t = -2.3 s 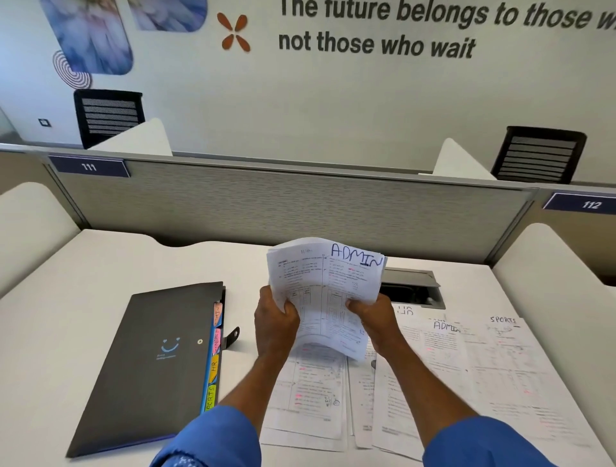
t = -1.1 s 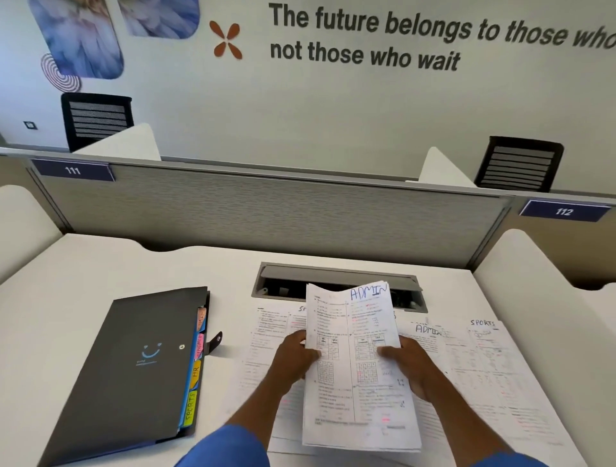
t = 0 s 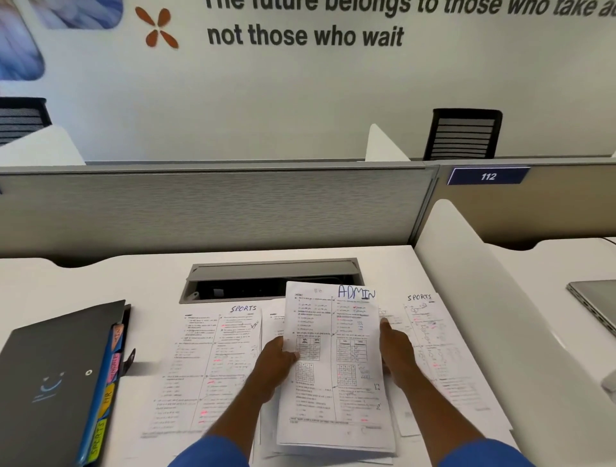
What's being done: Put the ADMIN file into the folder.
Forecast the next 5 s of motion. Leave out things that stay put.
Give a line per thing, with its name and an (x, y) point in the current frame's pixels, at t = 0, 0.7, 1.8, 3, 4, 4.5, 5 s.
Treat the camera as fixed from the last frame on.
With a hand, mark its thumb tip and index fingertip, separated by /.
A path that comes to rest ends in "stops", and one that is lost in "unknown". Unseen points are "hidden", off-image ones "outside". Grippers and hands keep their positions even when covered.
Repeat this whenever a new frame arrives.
ADMIN paper stack: (334, 364) (331, 362) (350, 351) (356, 298) (293, 302) (209, 326) (184, 333)
second ADMIN paper stack: (389, 395) (385, 377) hidden hidden hidden hidden hidden
left hand: (296, 353)/(299, 346) (298, 356)/(302, 349) (316, 337)/(307, 326) (320, 306)/(323, 301) (254, 308)/(258, 298) (166, 333)/(175, 320) (103, 348)/(106, 356)
right hand: (385, 318)/(377, 339) (363, 335)/(364, 346) (385, 314)/(373, 314) (382, 300)/(382, 286) (324, 307)/(317, 293) (242, 320)/(235, 315) (213, 340)/(207, 328)

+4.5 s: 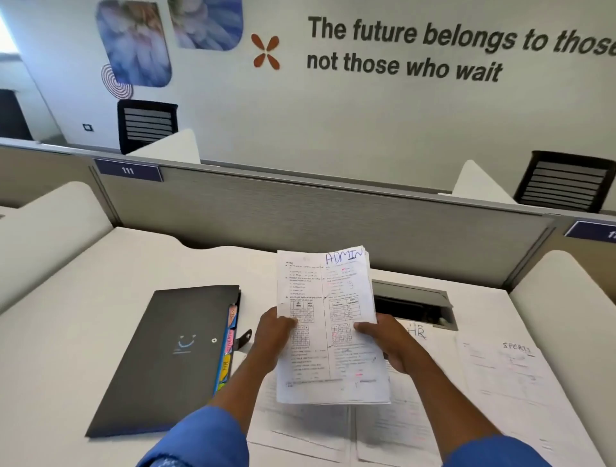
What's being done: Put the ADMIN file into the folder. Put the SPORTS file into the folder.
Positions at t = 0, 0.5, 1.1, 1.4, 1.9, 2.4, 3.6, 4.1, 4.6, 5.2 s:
ADMIN paper stack: (327, 325) (296, 327) (277, 333) (272, 332) (252, 336) (242, 339) (233, 335) hidden hidden hidden
black smiley folder with colored tabs: (168, 356) (168, 356) (169, 358) (169, 356) (169, 352) (173, 351) (184, 349) stops
left hand: (294, 323)/(301, 314) (234, 323)/(234, 330) (219, 338)/(207, 339) (203, 336)/(206, 339) (208, 329)/(205, 338) (212, 327)/(207, 337) (225, 325)/(219, 333) (227, 327)/(221, 333) (258, 320)/(253, 315) (298, 353)/(277, 340)
right hand: (355, 327)/(349, 321) (322, 339)/(316, 327) (301, 339)/(296, 330) (295, 337)/(292, 327) (278, 335)/(274, 325) (257, 339)/(256, 330) (233, 345)/(227, 349) (237, 343)/(226, 350) (287, 325)/(282, 331) (325, 350)/(341, 342)

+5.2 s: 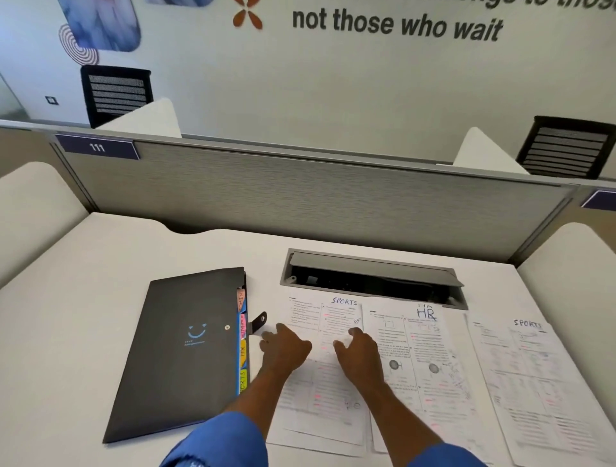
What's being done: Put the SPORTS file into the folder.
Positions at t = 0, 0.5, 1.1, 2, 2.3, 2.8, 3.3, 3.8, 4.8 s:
SPORTS paper stack: (321, 371) (321, 369) (314, 359) (325, 325) (327, 298) (335, 299) (350, 294) (437, 325) (550, 395)
left hand: (306, 345)/(281, 332) (296, 341)/(278, 337) (286, 333)/(284, 331) (296, 318)/(294, 308) (299, 296)/(297, 285) (303, 312)/(306, 303) (314, 304)/(320, 292) (398, 329)/(404, 314) (517, 384)/(507, 374)
right hand: (335, 340)/(350, 329) (337, 342)/(350, 330) (344, 343)/(356, 333) (358, 327)/(353, 313) (359, 304)/(357, 291) (360, 315)/(358, 306) (378, 308)/(374, 298) (472, 332)/(463, 315) (586, 392)/(579, 387)

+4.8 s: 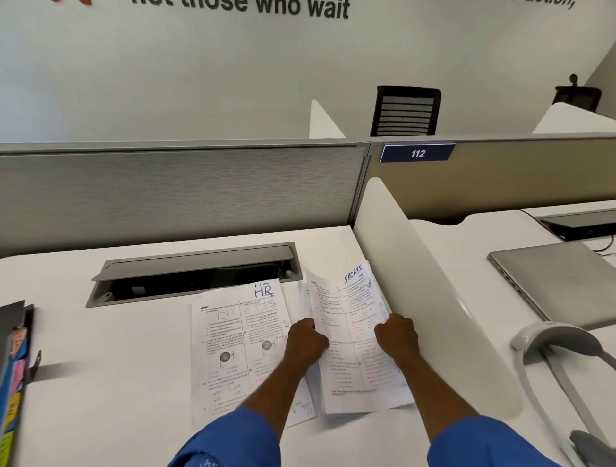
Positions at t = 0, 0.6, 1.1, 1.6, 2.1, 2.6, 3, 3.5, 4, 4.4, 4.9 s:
SPORTS paper stack: (354, 342) (350, 340) (349, 336) (339, 306) (323, 278) (315, 281) (309, 277) (226, 292) (132, 327) (94, 342) (91, 356)
second SPORTS paper stack: (304, 294) (348, 411) (341, 416) hidden hidden hidden hidden hidden hidden hidden hidden
left hand: (327, 341)/(324, 333) (321, 328)/(308, 316) (322, 326)/(325, 316) (309, 306)/(310, 290) (283, 284)/(286, 279) (277, 292)/(278, 286) (268, 283)/(267, 282) (179, 301)/(178, 292) (75, 334)/(80, 319) (0, 370)/(26, 352) (5, 423)/outside
right hand: (383, 329)/(384, 325) (382, 334)/(393, 323) (380, 335)/(391, 323) (366, 305)/(382, 291) (343, 288)/(346, 266) (344, 302)/(342, 298) (341, 299)/(336, 295) (264, 298)/(254, 287) (177, 328)/(161, 314) (137, 348)/(123, 333) (126, 359)/(122, 340)

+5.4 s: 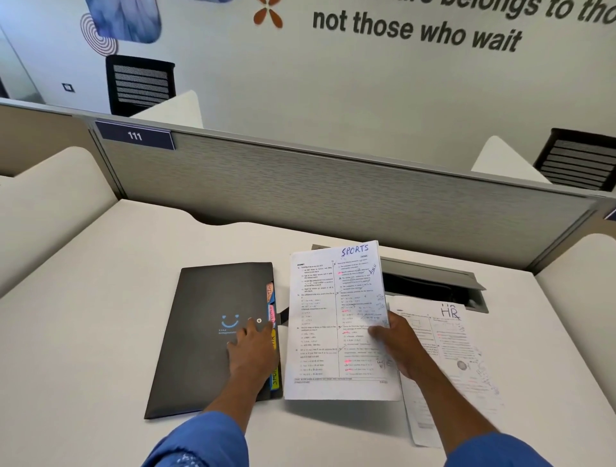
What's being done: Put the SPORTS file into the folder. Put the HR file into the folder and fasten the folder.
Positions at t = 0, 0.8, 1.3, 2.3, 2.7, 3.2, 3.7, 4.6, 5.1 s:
SPORTS paper stack: (339, 323) (336, 321) (324, 310) (285, 312) (282, 317) (282, 323) (277, 325) hidden hidden
black smiley folder with colored tabs: (216, 337) (215, 337) (216, 333) (214, 327) (223, 326) (223, 327) (226, 327) stops
left hand: (275, 346)/(269, 319) (270, 342)/(267, 328) (257, 330)/(262, 314) (253, 320)/(260, 302) (266, 316)/(270, 299) (269, 317)/(270, 303) (274, 313)/(271, 301) (305, 322)/(290, 305) (380, 316)/(363, 289)
right hand: (369, 334)/(362, 318) (365, 330)/(359, 316) (353, 320)/(345, 305) (305, 316)/(294, 306) (289, 323)/(280, 315) (295, 316)/(289, 306) (279, 317)/(279, 309) (315, 303)/(317, 300) (393, 307)/(408, 300)

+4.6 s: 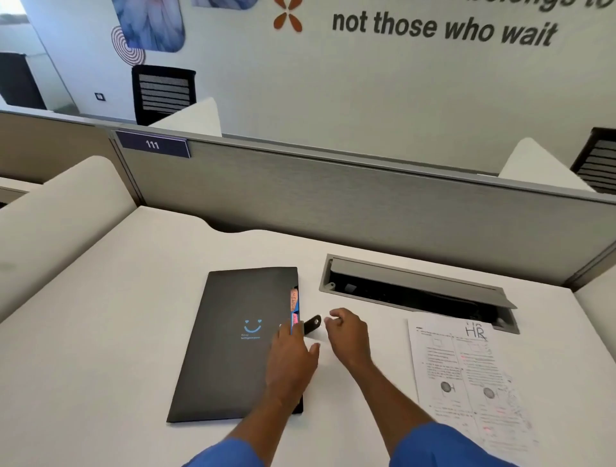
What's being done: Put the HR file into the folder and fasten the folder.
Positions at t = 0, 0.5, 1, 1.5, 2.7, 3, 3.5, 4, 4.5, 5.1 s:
HR paper stack: (468, 387) (468, 387) (468, 387) (486, 408) (466, 323) (438, 321) (366, 329) (351, 327) (356, 331) (350, 329)
left hand: (317, 340)/(302, 320) (398, 337)/(380, 307) (447, 364)/(425, 339) (457, 379)/(422, 361) (418, 333)/(415, 319) (393, 323)/(394, 309) (306, 326)/(318, 316) (289, 334)/(293, 330) (302, 328)/(284, 320) (295, 326)/(292, 305)
right hand: (328, 319)/(330, 315) (413, 327)/(430, 319) (485, 355)/(504, 350) (512, 377)/(528, 385) (480, 336)/(485, 325) (457, 336)/(455, 320) (395, 344)/(385, 322) (379, 342)/(367, 320) (384, 344)/(373, 324) (376, 342)/(367, 322)

